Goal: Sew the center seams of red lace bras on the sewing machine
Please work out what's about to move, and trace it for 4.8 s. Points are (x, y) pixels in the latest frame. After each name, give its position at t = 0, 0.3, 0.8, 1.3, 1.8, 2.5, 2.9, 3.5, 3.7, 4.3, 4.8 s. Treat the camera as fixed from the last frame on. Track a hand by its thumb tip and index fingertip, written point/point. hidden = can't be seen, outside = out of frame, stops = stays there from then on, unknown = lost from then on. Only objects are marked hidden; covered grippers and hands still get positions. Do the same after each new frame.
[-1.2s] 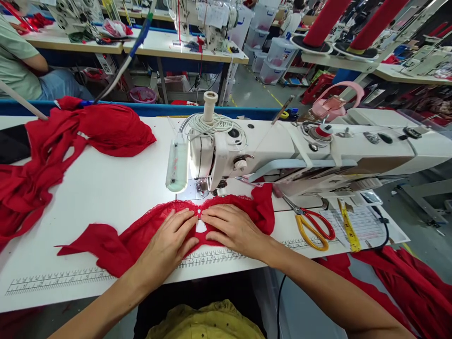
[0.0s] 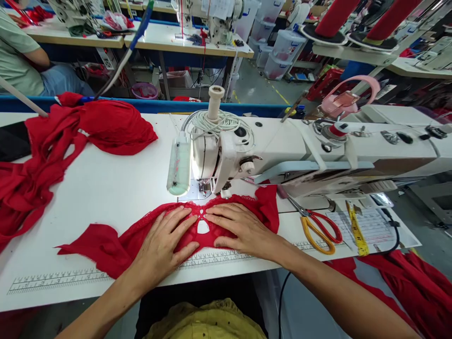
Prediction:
red lace bra: (200, 237) (200, 238) (200, 239) (199, 239) (200, 240) (201, 237) (201, 237) (185, 231) (183, 230) (184, 232) (189, 230)
left hand: (194, 240)/(197, 216) (194, 240)/(197, 216) (193, 240)/(197, 217) (194, 241)/(196, 216) (194, 241)/(197, 217) (193, 238)/(197, 216) (195, 237)/(197, 214) (208, 272)/(201, 249) stops
right hand: (213, 242)/(204, 218) (213, 242)/(204, 218) (213, 243)/(203, 218) (213, 242)/(203, 219) (213, 242)/(203, 219) (214, 243)/(204, 216) (216, 237)/(206, 218) (194, 234)/(200, 235) (192, 229)/(199, 233) (196, 227)/(195, 227) (212, 220)/(204, 216)

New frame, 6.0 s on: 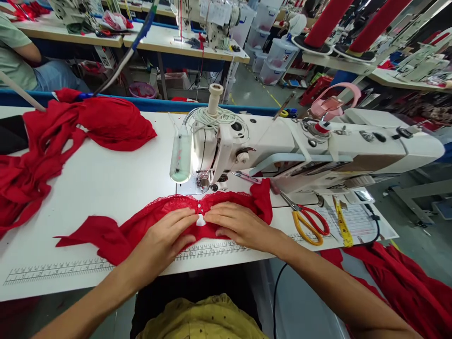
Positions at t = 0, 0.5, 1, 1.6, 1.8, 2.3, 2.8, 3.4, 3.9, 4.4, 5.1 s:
red lace bra: (198, 230) (198, 231) (199, 231) (199, 231) (199, 231) (198, 229) (197, 228) (197, 228) (195, 230) (191, 231) (184, 233)
left hand: (189, 236)/(198, 218) (184, 250)/(197, 210) (184, 252)/(197, 210) (183, 251)/(196, 210) (183, 251)/(197, 210) (181, 249)/(197, 209) (181, 250)/(195, 209) (179, 250)/(196, 209) (181, 251)/(195, 209) (147, 235)/(153, 216) (159, 281)/(157, 259)
right hand: (217, 230)/(204, 221) (219, 247)/(201, 213) (219, 249)/(201, 213) (220, 247)/(201, 212) (219, 246)/(201, 211) (218, 245)/(202, 210) (218, 244)/(201, 209) (218, 244)/(201, 207) (217, 246)/(201, 210) (222, 233)/(210, 220) (195, 256)/(190, 246)

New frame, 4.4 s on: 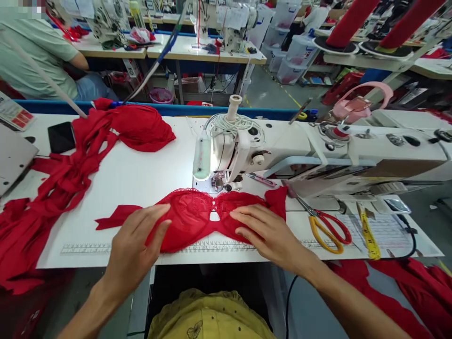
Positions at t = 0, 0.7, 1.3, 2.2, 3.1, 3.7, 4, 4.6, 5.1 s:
red lace bra: (208, 224) (201, 226) (210, 293) (209, 280) (212, 259) (213, 254) (217, 255) (220, 248) (221, 250)
left hand: (170, 224)/(176, 209) (178, 267)/(177, 247) (142, 272)/(143, 265) (162, 260)/(159, 260) (171, 235)/(178, 233) (174, 230)/(179, 231) (178, 230)/(180, 225) (237, 227)/(235, 231) (232, 228)/(238, 226)
right hand: (237, 229)/(225, 216) (210, 248)/(206, 238) (288, 272)/(274, 267) (282, 278)/(285, 279) (253, 216)/(240, 210) (217, 209)/(217, 217) (262, 217)/(260, 221) (255, 222)/(250, 216) (268, 225)/(256, 220)

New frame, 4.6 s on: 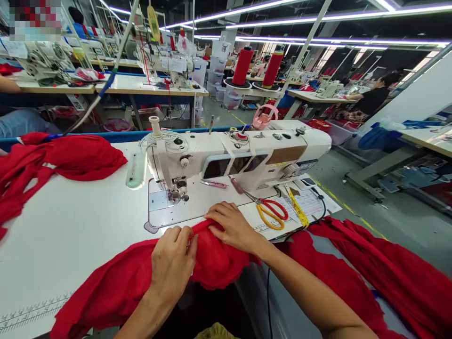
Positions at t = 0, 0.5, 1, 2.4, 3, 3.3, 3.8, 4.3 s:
red lace bra: (180, 261) (177, 260) (179, 262) (163, 274) (152, 277) (108, 304) (120, 248) (133, 245)
left hand: (193, 233)/(192, 238) (185, 234)/(192, 231) (186, 233)/(189, 241) (177, 261)/(180, 265) (173, 266)/(178, 263) unknown
right hand: (211, 224)/(205, 220) (218, 222)/(207, 220) (211, 225)/(207, 230) (204, 243)/(193, 246) (201, 248)/(191, 253) (122, 267)/(128, 271) (170, 220)/(168, 227) (170, 218)/(171, 219)

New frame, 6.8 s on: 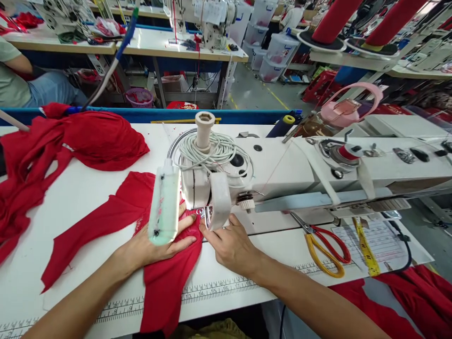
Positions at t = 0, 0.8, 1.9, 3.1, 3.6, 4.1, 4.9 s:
red lace bra: (161, 259) (159, 253) (140, 240) (151, 236) (143, 231) (141, 217) (141, 216)
left hand: (188, 238)/(190, 218) (197, 246)/(191, 230) (183, 223)/(182, 226) (199, 255)/(196, 229) (196, 252)/(196, 222) (188, 237)/(191, 216) (185, 234)/(191, 219)
right hand: (215, 233)/(202, 232) (222, 229)/(206, 227) (208, 240)/(189, 229) (210, 236)/(213, 245) (215, 243)/(207, 245) (218, 233)/(201, 232) (217, 229)/(196, 219)

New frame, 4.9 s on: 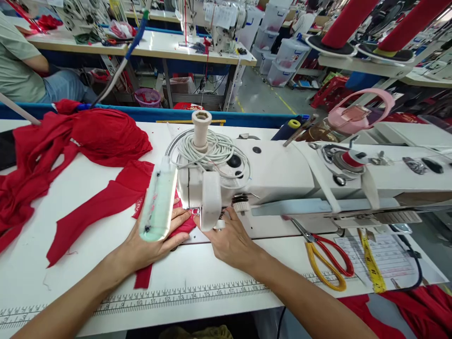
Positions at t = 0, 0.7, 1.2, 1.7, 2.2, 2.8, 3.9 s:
red lace bra: (140, 212) (148, 219) (152, 239) (149, 239) (156, 226) (135, 211) (137, 203)
left hand: (182, 233)/(188, 218) (192, 236)/(179, 239) (191, 222)/(170, 224) (191, 221)/(182, 216) (195, 239)/(197, 242) (191, 245)/(195, 226) unknown
right hand: (214, 231)/(194, 219) (218, 224)/(205, 222) (220, 226)/(209, 228) (211, 231)/(192, 221) (218, 229)/(205, 229) (214, 237)/(196, 232) (215, 227)/(208, 226)

